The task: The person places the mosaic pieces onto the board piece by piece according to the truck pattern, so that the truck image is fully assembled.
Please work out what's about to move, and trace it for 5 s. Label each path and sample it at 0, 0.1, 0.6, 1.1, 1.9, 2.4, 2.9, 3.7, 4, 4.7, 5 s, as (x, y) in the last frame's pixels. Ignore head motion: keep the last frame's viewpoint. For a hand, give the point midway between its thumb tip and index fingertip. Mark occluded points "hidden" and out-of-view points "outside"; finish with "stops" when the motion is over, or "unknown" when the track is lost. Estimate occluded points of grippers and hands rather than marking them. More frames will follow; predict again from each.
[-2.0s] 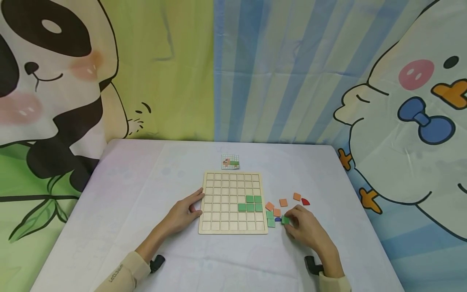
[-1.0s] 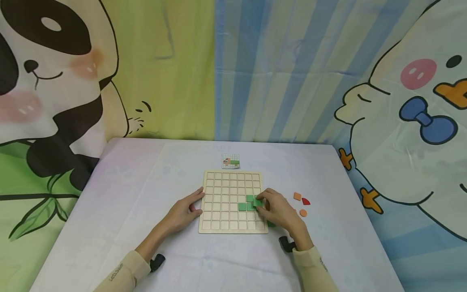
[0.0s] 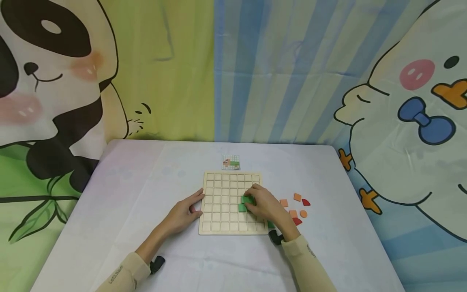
green square tile: (271, 225) (271, 225) (271, 225) (271, 225) (271, 225) (271, 225) (271, 225) (271, 225) (272, 223) (270, 220) (264, 213)
right hand: (242, 202) (242, 202) (240, 202) (240, 202) (241, 200) (259, 204) (272, 218) (273, 227) (273, 228) (272, 225) (265, 218)

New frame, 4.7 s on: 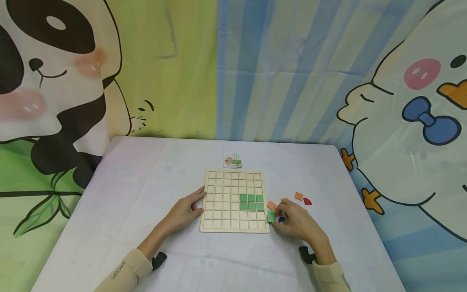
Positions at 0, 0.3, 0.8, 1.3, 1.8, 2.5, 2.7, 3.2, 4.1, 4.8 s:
green square tile: (271, 218) (265, 211) (254, 207) (245, 205) (240, 205) (236, 205) stops
right hand: (274, 223) (266, 216) (256, 212) (247, 209) (241, 209) (237, 208) (236, 209) (236, 209) (254, 204) (271, 215)

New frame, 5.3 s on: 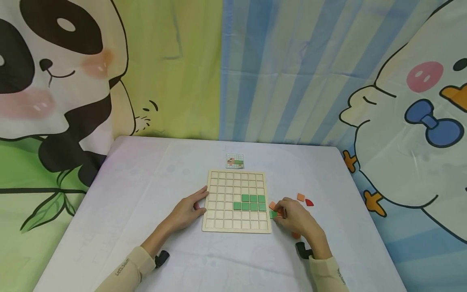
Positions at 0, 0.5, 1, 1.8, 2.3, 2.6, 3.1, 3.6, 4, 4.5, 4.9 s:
green square tile: (273, 215) (273, 215) (274, 215) (273, 212) (272, 209) (269, 207) (261, 204) (253, 201) (247, 198) (242, 196) (239, 197)
right hand: (274, 218) (275, 219) (274, 219) (275, 217) (273, 213) (270, 210) (261, 207) (252, 204) (247, 201) (241, 200) (238, 200)

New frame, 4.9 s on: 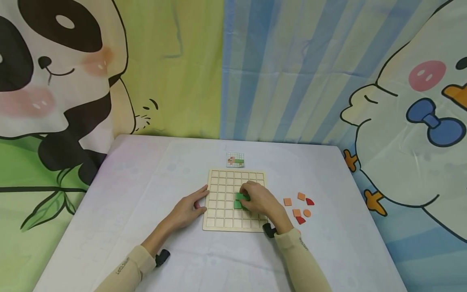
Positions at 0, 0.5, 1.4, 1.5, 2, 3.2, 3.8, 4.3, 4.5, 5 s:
orange square tile: (287, 202) (287, 202) hidden hidden hidden (288, 203) (287, 200) (278, 197) (272, 196) (258, 194)
right hand: (238, 199) (237, 198) (259, 194) (266, 193) (280, 198) (287, 205) (286, 203) (277, 200) (271, 199) (256, 197)

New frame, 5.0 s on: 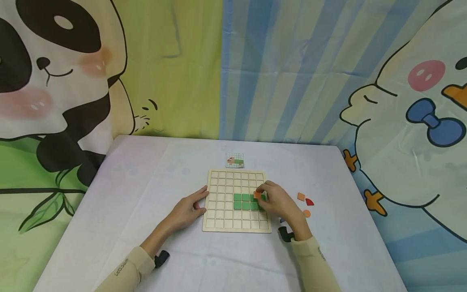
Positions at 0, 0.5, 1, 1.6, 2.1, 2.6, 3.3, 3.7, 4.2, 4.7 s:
orange square tile: (258, 195) (246, 194) (239, 192) (233, 189) stops
right hand: (256, 198) (244, 196) (236, 193) (230, 190) (228, 190) (227, 190) (244, 190) (264, 195) (271, 206) (274, 209)

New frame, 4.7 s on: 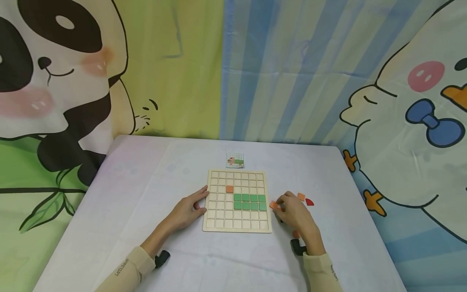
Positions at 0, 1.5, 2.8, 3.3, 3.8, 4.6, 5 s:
orange square tile: (274, 204) (263, 196) (235, 196) (230, 196) stops
right hand: (274, 209) (262, 199) (234, 199) (230, 199) (229, 199) (239, 198) (262, 198)

